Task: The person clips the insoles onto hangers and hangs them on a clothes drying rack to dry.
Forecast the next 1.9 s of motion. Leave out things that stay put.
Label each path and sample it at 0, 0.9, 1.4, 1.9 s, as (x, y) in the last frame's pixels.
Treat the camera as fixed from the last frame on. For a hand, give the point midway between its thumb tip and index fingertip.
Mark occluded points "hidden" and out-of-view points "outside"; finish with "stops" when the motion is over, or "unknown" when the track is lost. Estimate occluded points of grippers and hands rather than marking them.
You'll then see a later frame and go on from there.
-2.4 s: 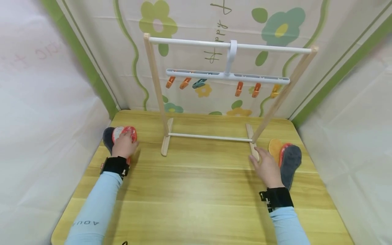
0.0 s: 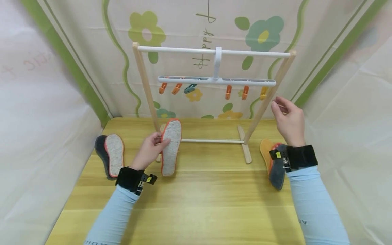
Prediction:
red-edged insole with grey-white side: (171, 146) (203, 147) (215, 146) (228, 140)
left hand: (167, 140) (201, 142) (213, 139) (225, 131)
right hand: (276, 99) (263, 92) (260, 94) (261, 97)

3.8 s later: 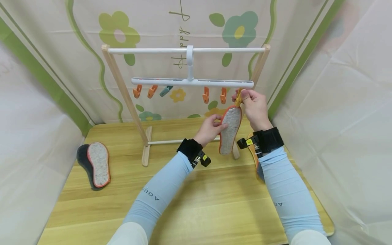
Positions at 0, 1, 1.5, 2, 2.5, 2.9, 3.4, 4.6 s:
left hand: (227, 123) (229, 120) (231, 118) (230, 118) (226, 117) (225, 115) (223, 114) (185, 136)
right hand: (240, 90) (239, 89) (239, 89) (236, 91) (232, 95) (232, 96) (235, 97) (267, 138)

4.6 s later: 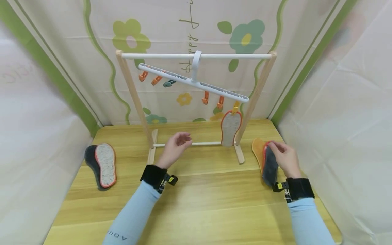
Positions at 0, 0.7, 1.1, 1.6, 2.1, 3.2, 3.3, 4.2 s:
dark grey insole: (271, 165) (269, 164) (269, 163) (268, 162) (269, 155) (253, 145) (252, 145) (239, 152)
left hand: (191, 139) (168, 166) (162, 174) (151, 181) (153, 177) (178, 146) (181, 142) (205, 118)
right hand: (273, 143) (279, 159) (277, 162) (280, 156) (282, 152) (265, 147) (262, 147) (244, 151)

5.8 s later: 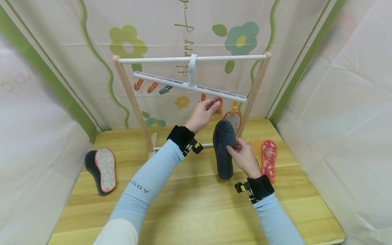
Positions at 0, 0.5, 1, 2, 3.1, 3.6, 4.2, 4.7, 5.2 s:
dark grey insole: (224, 148) (222, 146) (222, 145) (223, 145) (220, 140) (217, 139) (217, 133) (216, 131) (215, 130)
right hand: (229, 146) (228, 144) (228, 144) (228, 143) (225, 138) (222, 136) stops

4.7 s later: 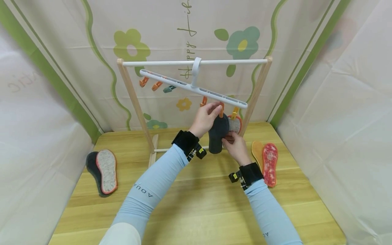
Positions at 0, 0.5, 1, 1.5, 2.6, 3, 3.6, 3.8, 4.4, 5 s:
red patterned insole: (270, 163) (270, 163) (270, 163) (270, 163) (270, 163) (268, 164) (269, 163) (269, 163) (267, 160) (268, 155)
left hand: (221, 104) (221, 105) (220, 106) (213, 112) (181, 148) (178, 162) (172, 177) (171, 178) (167, 179) (167, 177)
right hand: (224, 137) (224, 138) (226, 140) (238, 145) (276, 161) (277, 160) (275, 159) (272, 163) (274, 155) (274, 150)

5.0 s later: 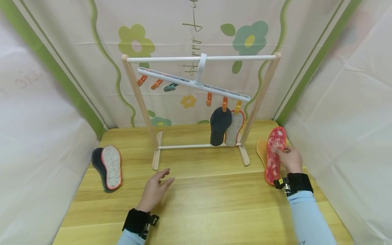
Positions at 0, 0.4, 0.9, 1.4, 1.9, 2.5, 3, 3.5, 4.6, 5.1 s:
red patterned insole: (274, 154) (274, 152) (267, 151) (260, 154) (250, 155) (243, 154) (237, 151) (229, 148) (219, 142) (219, 138)
left hand: (171, 175) (171, 169) (174, 156) (180, 144) (187, 129) (198, 110) (205, 98) (210, 96) (214, 96) (215, 95)
right hand: (280, 149) (279, 146) (271, 149) (263, 152) (254, 154) (246, 153) (239, 151) (231, 148) (221, 141) (221, 138)

